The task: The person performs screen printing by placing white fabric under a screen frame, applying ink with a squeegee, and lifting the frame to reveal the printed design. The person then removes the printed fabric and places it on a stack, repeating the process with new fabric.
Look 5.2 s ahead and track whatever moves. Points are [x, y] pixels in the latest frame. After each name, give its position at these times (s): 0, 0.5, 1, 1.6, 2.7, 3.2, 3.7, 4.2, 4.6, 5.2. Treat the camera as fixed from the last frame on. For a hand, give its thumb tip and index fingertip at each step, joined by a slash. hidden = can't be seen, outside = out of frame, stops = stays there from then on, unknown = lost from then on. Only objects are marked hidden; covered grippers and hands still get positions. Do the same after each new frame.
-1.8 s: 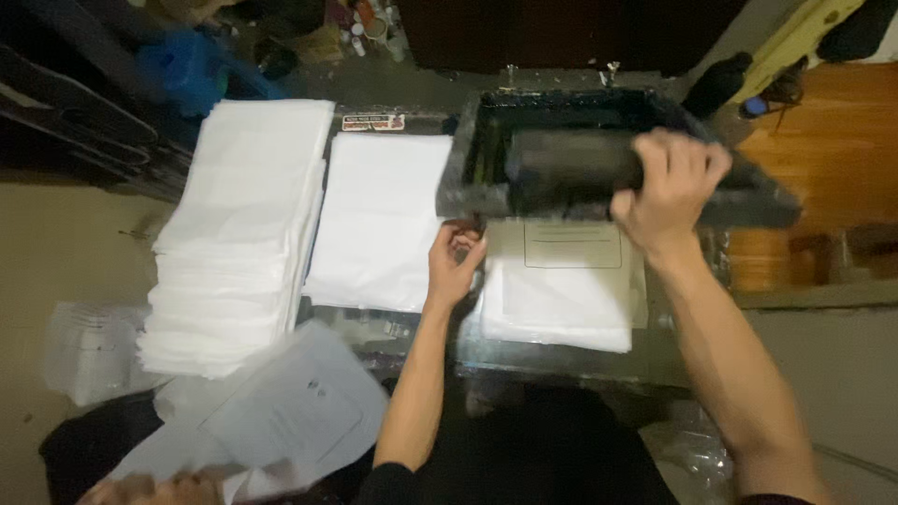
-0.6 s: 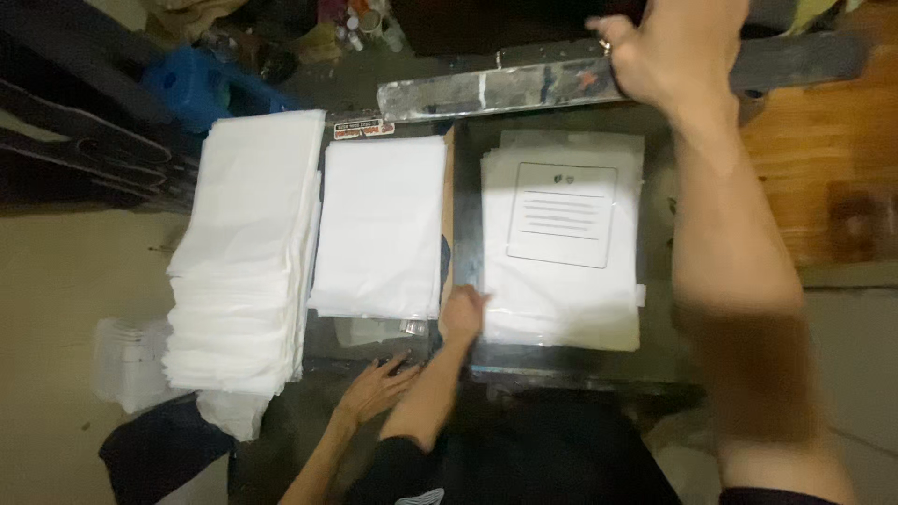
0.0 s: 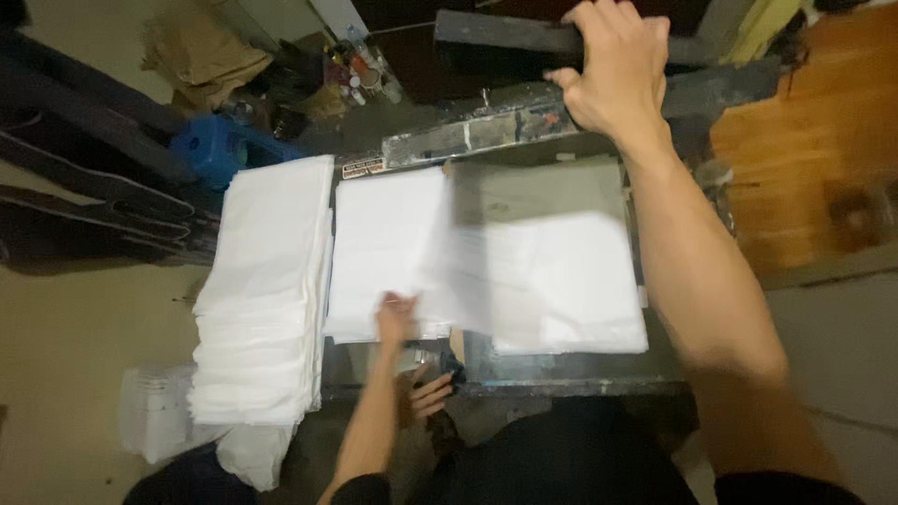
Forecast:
screen printing frame: [575, 119] [550, 201] [543, 207] [538, 207] [533, 185] [532, 122] [531, 55] [533, 206] [520, 189] [533, 198]
black squeegee: [561, 42] [567, 268] [539, 118] [564, 267] [585, 230] [576, 236] [568, 241] [561, 245] [549, 196] [565, 260]
thin white fabric sheet: [498, 281] [368, 345] hidden hidden hidden hidden hidden hidden hidden hidden
thin white fabric sheet: [568, 267] [568, 267] [568, 267] [568, 267] [568, 267] [535, 220] [383, 266] [295, 282] [295, 282] hidden
left hand: [423, 295]/[406, 302] [494, 322]/[463, 295] [494, 324]/[480, 302] [493, 332]/[474, 327] [470, 272]/[456, 270] [518, 289]/[508, 289] [334, 320]/[326, 304] [488, 319]/[466, 316] [477, 305]/[459, 302] [482, 309]/[444, 305]
right hand: [552, 81]/[570, 32] [568, 278]/[561, 254] [531, 131]/[525, 103] [566, 295]/[561, 266] [587, 248]/[591, 215] unknown

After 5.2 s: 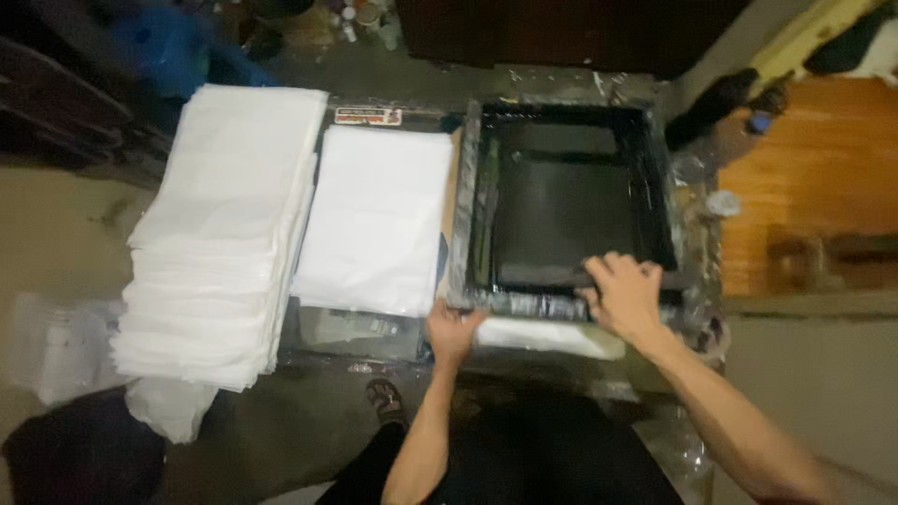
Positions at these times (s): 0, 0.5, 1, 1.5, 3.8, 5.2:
screen printing frame: [568, 210] [654, 126] [604, 183] [572, 219] hidden [568, 201]
black squeegee: [589, 281] [696, 60] [634, 190] [596, 269] hidden [585, 264]
thin white fabric sheet: [547, 337] [557, 255] [434, 244] [265, 456] hidden hidden
thin white fabric sheet: hidden hidden [562, 250] [562, 250] [393, 255] [236, 490]
left hand: [494, 317]/[446, 302] [517, 308]/[508, 306] [343, 286]/[337, 266] [499, 315]/[475, 294] [305, 273]/[297, 251] [479, 300]/[444, 285]
right hand: [588, 300]/[591, 275] [695, 106]/[723, 45] unknown

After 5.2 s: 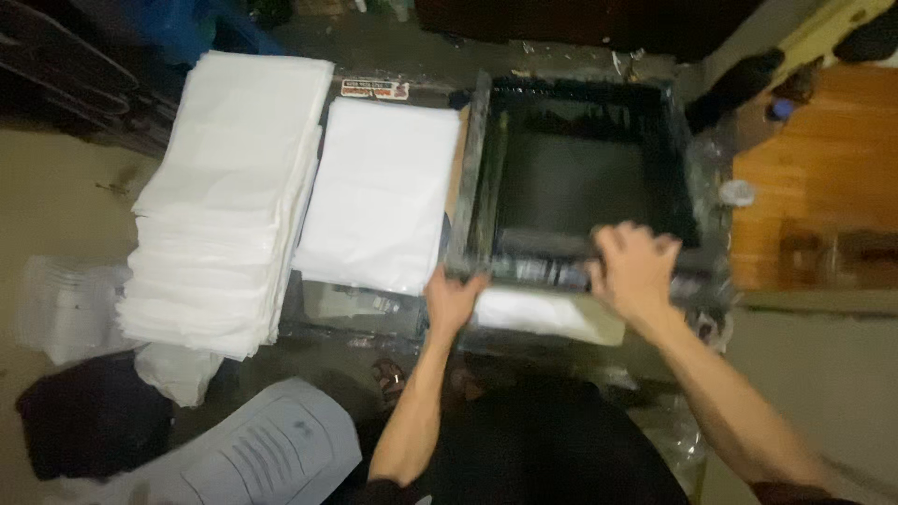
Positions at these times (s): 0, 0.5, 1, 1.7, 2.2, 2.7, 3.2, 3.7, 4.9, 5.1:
screen printing frame: [582, 185] [675, 45] [616, 131] [569, 199] [564, 182] [567, 195] [666, 115] outside [568, 179] [573, 174]
black squeegee: [596, 250] outside [654, 117] [595, 247] [581, 155] [581, 273] [724, 54] hidden [594, 108] [593, 72]
thin white fabric sheet: [547, 314] [579, 225] [455, 260] [205, 469] hidden hidden hidden hidden hidden hidden
thin white fabric sheet: hidden hidden [546, 322] [546, 322] [546, 322] [546, 322] [565, 237] [548, 228] [309, 212] [309, 212]
left hand: [487, 282]/[452, 266] [519, 297]/[509, 302] [352, 270]/[345, 264] [494, 305]/[457, 284] [489, 283]/[460, 267] [488, 298]/[459, 294] [521, 283]/[504, 260] [482, 275]/[471, 266] [495, 289]/[473, 272] [492, 285]/[472, 269]
right hand: [594, 266]/[600, 242] outside unknown

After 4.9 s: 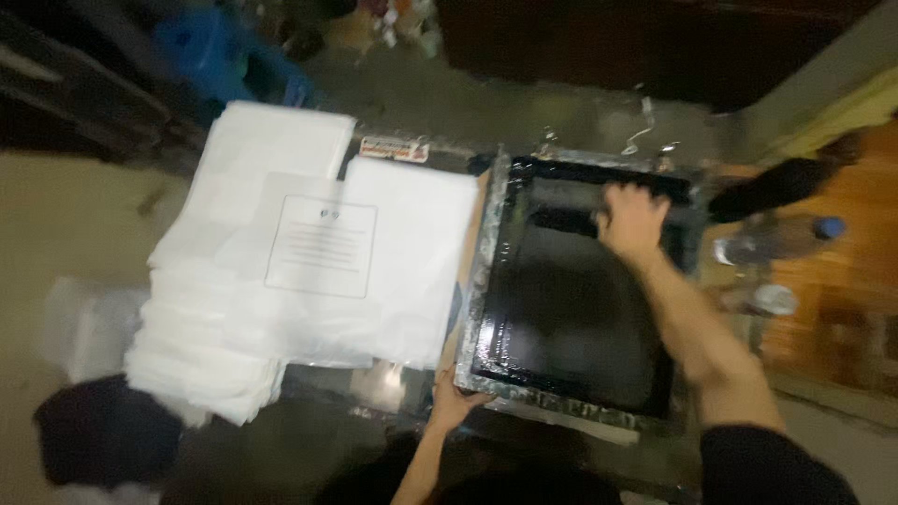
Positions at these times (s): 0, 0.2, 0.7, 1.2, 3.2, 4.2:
screen printing frame: [582, 288] [588, 281] [578, 311] [570, 285] hidden [575, 271]
black squeegee: [615, 217] [616, 178] [585, 381] [581, 319] hidden [597, 230]
thin white fabric sheet: hidden hidden [544, 423] [544, 423] [433, 331] hidden
left hand: [498, 401]/[476, 374] [495, 394]/[476, 369] [491, 422]/[468, 400] [485, 397]/[449, 374] [365, 376]/[349, 361] [483, 382]/[459, 373]
right hand: [599, 229]/[606, 206] [602, 198]/[608, 177] [573, 402]/[577, 365] [581, 330]/[579, 304] unknown

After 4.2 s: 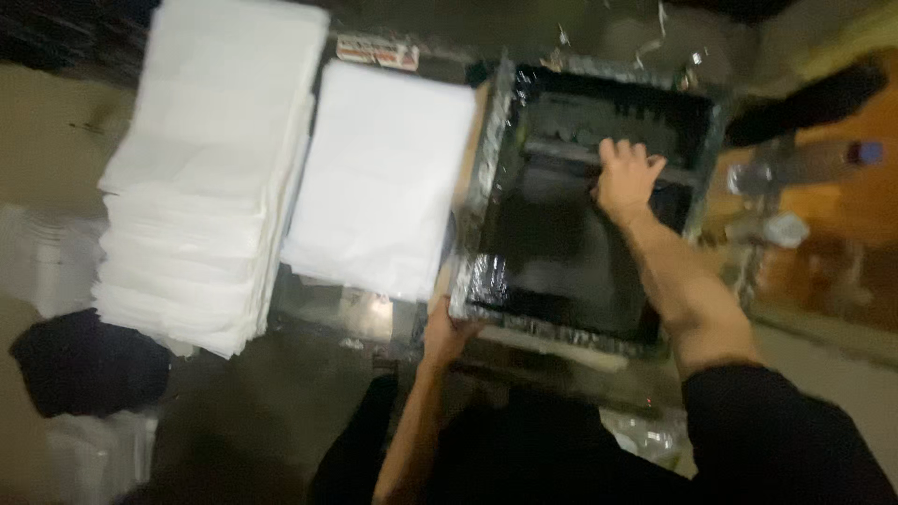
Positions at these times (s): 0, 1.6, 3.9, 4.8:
screen printing frame: [586, 208] [751, 151] hidden [702, 259]
black squeegee: [615, 163] hidden hidden [761, 182]
thin white fabric sheet: [550, 348] [370, 218] hidden hidden
thin white fabric sheet: hidden [615, 300] [388, 324] hidden
left hand: [485, 323]/[459, 313] [274, 278]/[255, 263] [284, 325]/[284, 309] [497, 304]/[480, 295]
right hand: [606, 178]/[605, 153] [779, 123]/[844, 84] unknown

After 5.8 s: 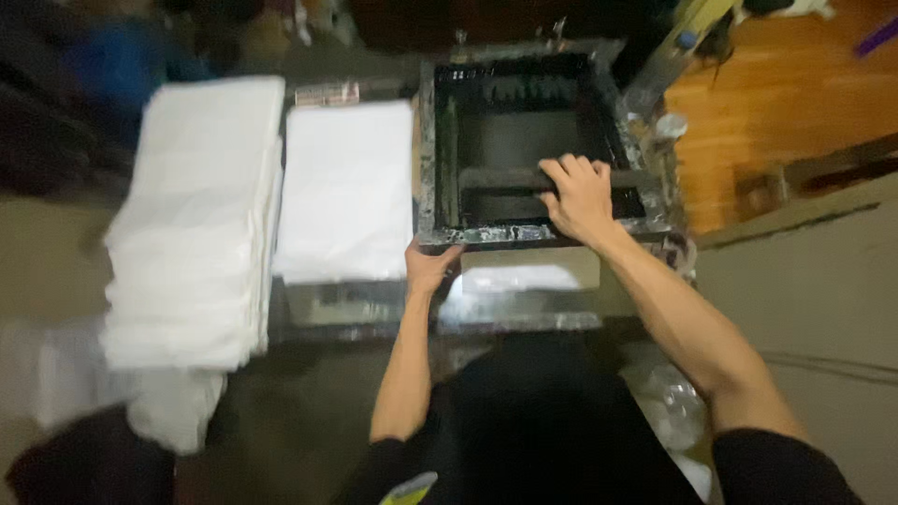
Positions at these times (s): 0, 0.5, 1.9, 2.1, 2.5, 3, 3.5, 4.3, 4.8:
screen printing frame: [536, 147] [519, 138] hidden hidden [535, 146] [516, 137] [518, 145] hidden hidden
black squeegee: [554, 182] [528, 137] hidden hidden [556, 182] [523, 147] [537, 208] hidden hidden
thin white fabric sheet: [526, 274] [526, 274] [473, 194] [372, 218] [316, 230] stops
thin white fabric sheet: hidden hidden [524, 276] [524, 276] [524, 276] [524, 276] [524, 276] [524, 202] [520, 195]
left hand: [468, 254]/[432, 234] [462, 261]/[432, 262] [396, 241]/[393, 237] [298, 256]/[296, 250] [454, 258]/[433, 239] [460, 258]/[431, 257] [463, 258]/[434, 264] [479, 268]/[464, 277] [461, 261]/[452, 271]
right hand: [545, 201]/[542, 168] [525, 152]/[521, 139] unknown

